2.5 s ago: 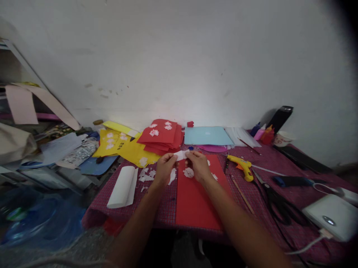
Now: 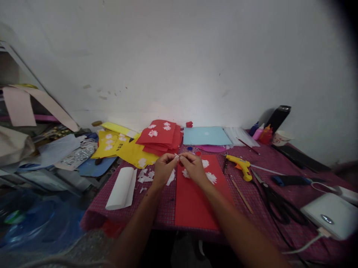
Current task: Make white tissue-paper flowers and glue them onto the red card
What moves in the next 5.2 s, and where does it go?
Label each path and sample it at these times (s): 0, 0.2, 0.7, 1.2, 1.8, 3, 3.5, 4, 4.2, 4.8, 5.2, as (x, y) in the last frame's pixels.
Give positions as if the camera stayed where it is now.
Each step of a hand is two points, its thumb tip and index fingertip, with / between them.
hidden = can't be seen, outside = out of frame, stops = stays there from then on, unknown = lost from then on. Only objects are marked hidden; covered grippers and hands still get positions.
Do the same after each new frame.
right hand: (181, 157)/(177, 159) (181, 157)/(180, 160) (182, 155)/(182, 160) (179, 158)/(179, 160) (183, 156)/(183, 162) (184, 154)/(183, 158) (186, 154)/(183, 156) stops

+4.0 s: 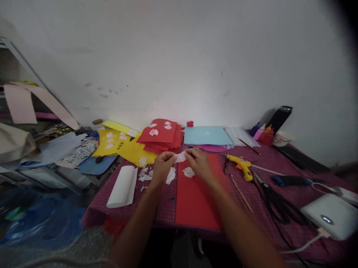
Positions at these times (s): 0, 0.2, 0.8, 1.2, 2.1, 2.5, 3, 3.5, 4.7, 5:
small white tissue piece: (178, 158) (178, 158) (178, 157) (178, 157) (181, 158) (180, 157) (180, 157) (175, 156) (170, 154) (164, 150)
left hand: (177, 156)/(175, 156) (177, 156)/(175, 155) (176, 157)/(175, 155) (175, 157)/(176, 155) (182, 161)/(177, 150) (180, 159)/(178, 153) (178, 161)/(175, 150) (178, 158)/(174, 150) (172, 155)/(167, 149) (166, 152)/(162, 150)

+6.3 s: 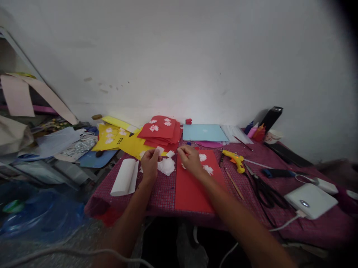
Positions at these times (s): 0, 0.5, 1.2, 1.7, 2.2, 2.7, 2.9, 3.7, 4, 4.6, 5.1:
wooden stick: (234, 184) (234, 184) (230, 176) (217, 174) (206, 171) (201, 176) (200, 175) (201, 174) stops
small white tissue piece: (160, 150) (160, 151) (161, 152) (179, 164) (184, 171) (185, 175) (184, 175) (185, 174) (185, 174) (187, 177) (188, 177)
left hand: (158, 150)/(158, 151) (159, 151)/(160, 153) (159, 152)/(160, 154) (177, 164)/(177, 165) (183, 172)/(184, 172) (184, 172)/(186, 173) (185, 173)/(187, 174) (184, 175)/(185, 173) (185, 175)/(185, 174) (186, 177)/(187, 177) (186, 178)/(187, 177)
right hand: (179, 150)/(178, 153) (229, 175)/(231, 177) (236, 180)/(228, 175) (216, 175)/(213, 173) (207, 174)/(204, 172) (198, 178)/(196, 177) (198, 178)/(195, 177) (199, 176)/(197, 176) (200, 174)/(198, 176) (201, 172)/(198, 176) (199, 175)/(198, 175)

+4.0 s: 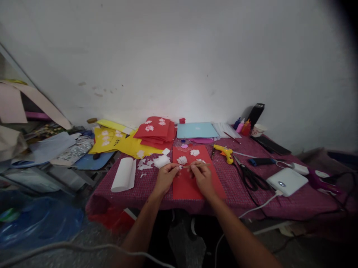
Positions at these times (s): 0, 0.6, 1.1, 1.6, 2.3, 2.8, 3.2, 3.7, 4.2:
wooden stick: (195, 165) (197, 165) (197, 166) (196, 167) (197, 165) (203, 164) (204, 163) (201, 164) (200, 165)
small white tissue piece: (180, 167) (182, 169) (183, 170) (183, 170) (183, 171) (181, 175) stops
left hand: (180, 167)/(180, 167) (181, 170)/(182, 170) (181, 170)/(182, 170) (182, 170)/(182, 170) (183, 171)/(183, 171) (181, 170)/(181, 170) (175, 170)/(179, 168) (163, 162)/(164, 157) (159, 161)/(162, 161)
right hand: (193, 165)/(191, 167) (193, 163)/(191, 167) (192, 166)/(191, 166) (191, 164)/(191, 169) (191, 166)/(190, 166) (198, 163)/(197, 164) (199, 162)/(198, 165) (195, 164)/(194, 164) (194, 165)/(194, 165)

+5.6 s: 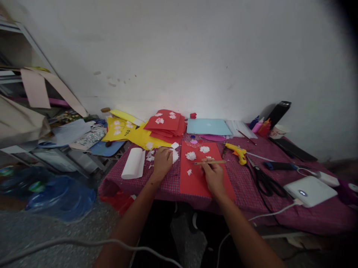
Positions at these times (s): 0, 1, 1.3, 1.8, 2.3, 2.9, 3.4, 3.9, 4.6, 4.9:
small white tissue piece: hidden hidden hidden hidden hidden (170, 151) (177, 154) (186, 163) stops
left hand: (171, 153)/(174, 153) (167, 156)/(170, 152) (171, 158)/(172, 154) (168, 153)/(171, 153) (163, 149)/(165, 147) (168, 149)/(170, 148) (176, 152)/(177, 152) (185, 160)/(187, 158) (185, 168)/(188, 157) (187, 165)/(188, 158)
right hand: (203, 162)/(203, 162) (203, 162)/(202, 162) (203, 162)/(202, 162) (203, 162)/(202, 162) (202, 162)/(202, 162) (201, 162)/(201, 162) (202, 163)/(201, 162) (199, 165)/(195, 164) stops

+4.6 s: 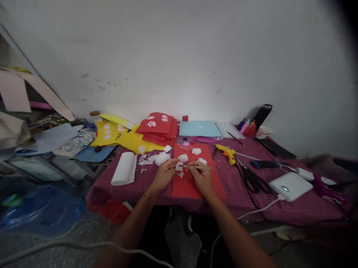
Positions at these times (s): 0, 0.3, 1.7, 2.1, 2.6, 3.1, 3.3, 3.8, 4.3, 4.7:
wooden stick: (197, 167) (197, 166) (196, 166) (196, 166) (198, 165) (199, 165) (199, 165) (200, 164) (199, 164) (205, 163)
left hand: (177, 171)/(180, 159) (179, 168)/(181, 160) (182, 169)/(184, 166) (181, 168)/(182, 165) (178, 165)/(179, 161) (181, 169)/(181, 165) (181, 169)/(182, 165) (182, 170)/(183, 167) (182, 169)/(183, 167) (179, 166)/(180, 164)
right hand: (191, 166)/(189, 166) (191, 166)/(189, 166) (189, 167)/(188, 167) (188, 166)/(187, 171) (191, 163)/(190, 169) (191, 163)/(189, 168) (191, 163)/(190, 166) (192, 162)/(191, 168) (192, 162)/(190, 168) (198, 160)/(197, 166)

